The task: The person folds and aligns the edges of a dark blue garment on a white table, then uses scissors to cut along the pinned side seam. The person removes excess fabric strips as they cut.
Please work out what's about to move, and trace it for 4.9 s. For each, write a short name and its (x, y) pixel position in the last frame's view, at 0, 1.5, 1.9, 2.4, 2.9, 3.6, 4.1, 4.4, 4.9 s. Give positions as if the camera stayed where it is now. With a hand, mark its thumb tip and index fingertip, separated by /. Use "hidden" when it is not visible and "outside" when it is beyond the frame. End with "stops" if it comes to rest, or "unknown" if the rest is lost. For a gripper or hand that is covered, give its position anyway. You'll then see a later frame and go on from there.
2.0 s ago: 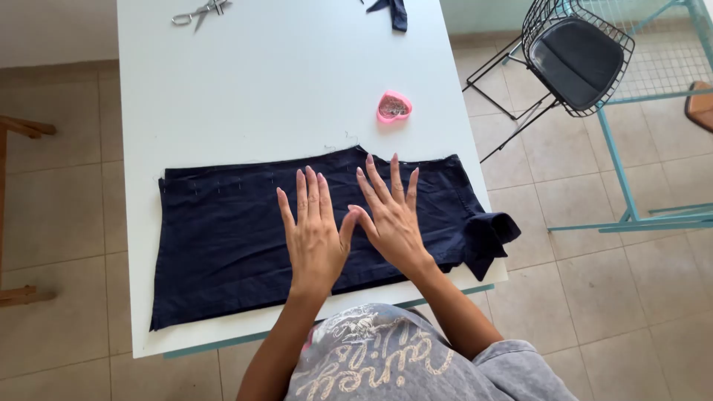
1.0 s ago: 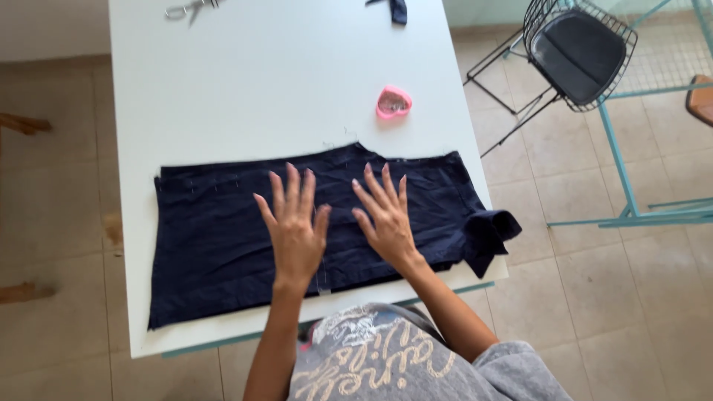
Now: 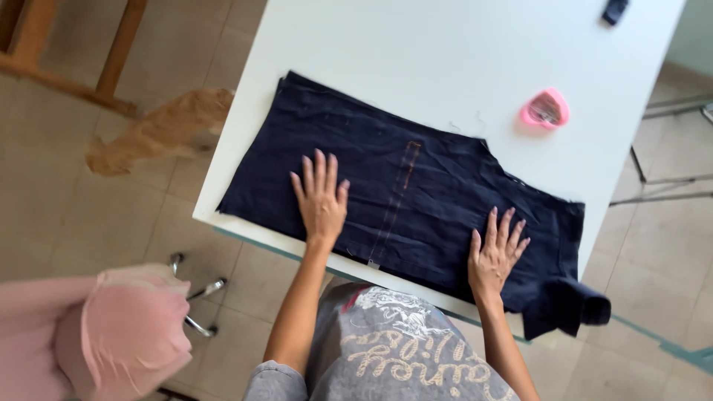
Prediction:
dark blue collared shirt: (399, 206) (363, 168) (375, 171) (381, 175) (391, 188) (349, 177) (356, 175) (359, 182) (355, 177)
left hand: (347, 181)/(334, 156) (252, 99)/(257, 95) (261, 83)/(269, 84) (287, 91)/(282, 81) (283, 84)/(287, 65) (272, 157)/(277, 131) (231, 209)/(231, 199) (250, 224)/(237, 226) (231, 202)/(219, 204)
right hand: (475, 232)/(494, 210) (267, 94)/(270, 90) (275, 91)/(283, 87) (260, 96)/(263, 101) (286, 94)/(291, 88) (282, 84)/(279, 81) (282, 84)/(282, 82) (280, 90)/(282, 83) (285, 91)/(287, 84)

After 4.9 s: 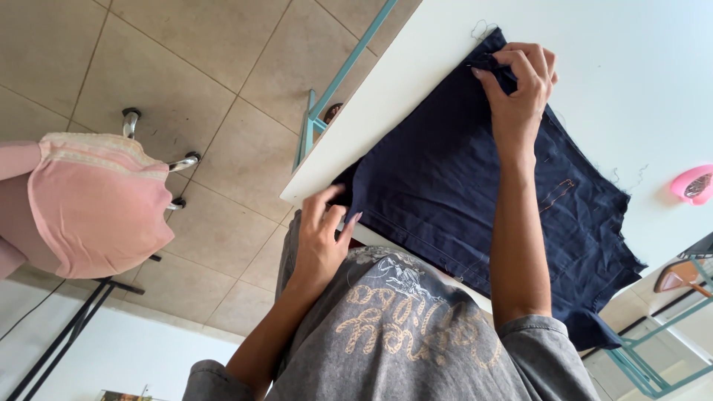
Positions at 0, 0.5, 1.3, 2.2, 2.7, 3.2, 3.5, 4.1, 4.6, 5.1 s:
dark blue collared shirt: (492, 200) (493, 199) (492, 210) (507, 222) (514, 224) (496, 204) (500, 211) (487, 211) (499, 220) (484, 213)
left hand: (360, 216)/(346, 217) (345, 204)/(331, 212) (338, 201)/(329, 191) (382, 195)/(359, 203) (372, 185)/(365, 157) (347, 165)/(334, 162) (351, 174)/(338, 165) (359, 197)/(355, 170) (361, 169)/(336, 145) (382, 185)/(373, 156)

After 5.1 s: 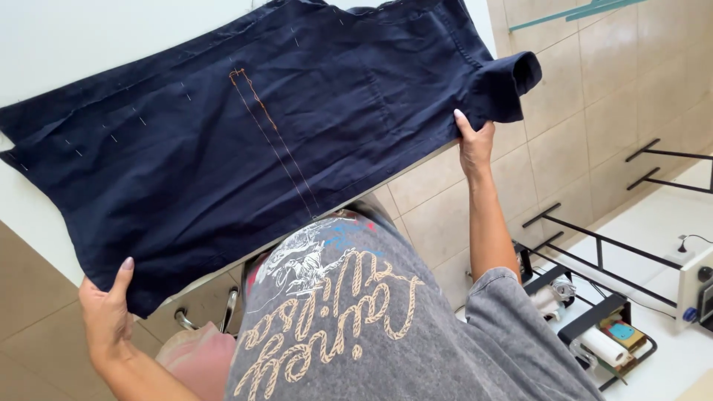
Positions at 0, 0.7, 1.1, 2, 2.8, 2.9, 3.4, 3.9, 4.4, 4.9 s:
dark blue collared shirt: (270, 139) (271, 137) (267, 134) (264, 130) (266, 126) (266, 126) (273, 126) (267, 123) stops
left hand: (128, 258)/(113, 244) (125, 258)/(112, 241) (97, 248)/(102, 252) (83, 196)/(76, 189) (120, 128)/(107, 111) (166, 118)/(149, 94) (202, 165)/(192, 158) (95, 135)/(66, 123) (72, 130)/(53, 122) (54, 136)/(34, 131)
right hand: (458, 110)/(470, 97) (469, 133)/(495, 123) (370, 118)/(377, 84) (372, 113)/(378, 79) (336, 96)/(332, 59) (306, 94)/(295, 54) (274, 92)/(283, 94) (271, 47)/(254, 19) (298, 50)/(292, 28) (347, 25)/(345, 15)

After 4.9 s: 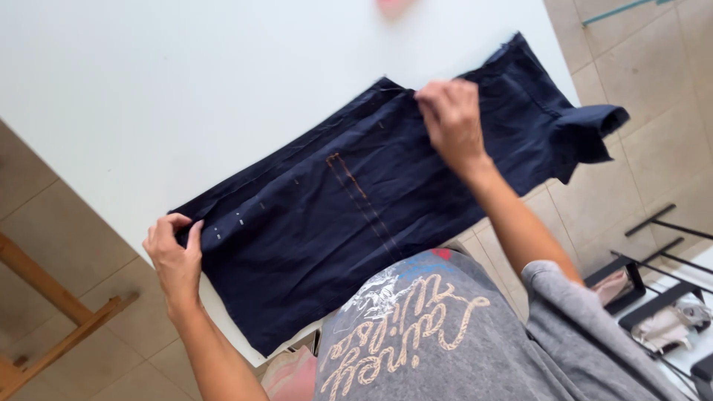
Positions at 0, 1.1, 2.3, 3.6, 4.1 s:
dark blue collared shirt: (356, 195) (385, 190) (368, 191) (379, 191) (369, 190)
left hand: (199, 224)/(188, 224) (395, 157)/(389, 144) (415, 100)/(411, 94) (429, 143)/(437, 136) (416, 123)/(410, 97)
right hand: (420, 102)/(418, 96) (484, 136)/(484, 114) (417, 105)/(422, 103) (528, 193)/(542, 200) (622, 318)/(650, 346)

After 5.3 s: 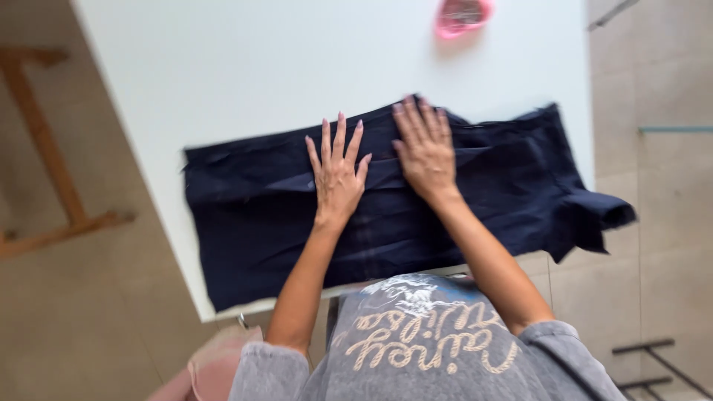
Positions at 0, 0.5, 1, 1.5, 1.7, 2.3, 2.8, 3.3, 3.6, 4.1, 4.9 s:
left hand: (369, 155)/(361, 122) (217, 159)/(215, 145) (209, 165)/(202, 169) (209, 168)/(189, 154) (197, 161)/(184, 160) (189, 153)/(183, 157) (187, 152)/(180, 155) (301, 262)/(296, 240) (322, 292)/(329, 281) (313, 262)/(315, 258) (313, 262)/(315, 260)
right hand: (395, 138)/(396, 106) (389, 138)/(389, 106) (387, 139)/(385, 108) (388, 140)/(387, 109) (389, 141)/(386, 110) (390, 142)/(386, 109) (391, 141)/(388, 110) (438, 208)/(431, 192) (458, 268)/(454, 258) (480, 241)/(475, 237) (547, 238)/(542, 237)

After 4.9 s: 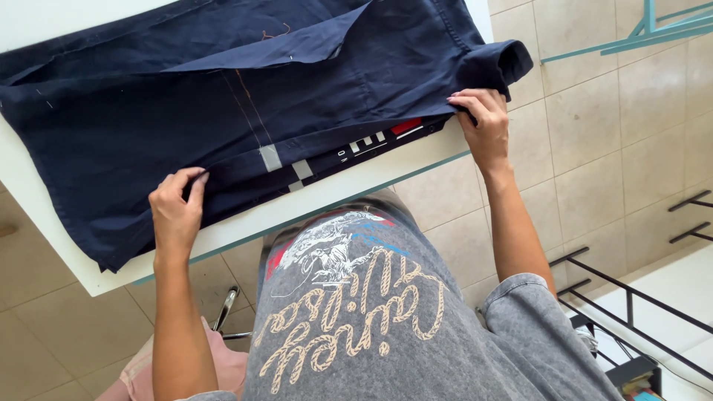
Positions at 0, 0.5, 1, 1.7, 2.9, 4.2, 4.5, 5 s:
dark blue collared shirt: (251, 100) (251, 104) (251, 104) (266, 103) (273, 104) (269, 106) (263, 104) (261, 119)
left hand: (205, 176)/(207, 173) (232, 218)/(236, 204) (427, 135)/(446, 110) (425, 106)/(443, 92) (443, 125)/(462, 86) (403, 141)/(435, 110) (397, 145)/(434, 116) (359, 171)/(372, 142)
right hand: (455, 105)/(448, 100) (475, 120)/(482, 113) (467, 128)/(490, 99) (445, 104)/(455, 104) (470, 99)/(489, 105) (485, 103)/(489, 110) (477, 109)/(483, 113) (465, 110)/(480, 101)

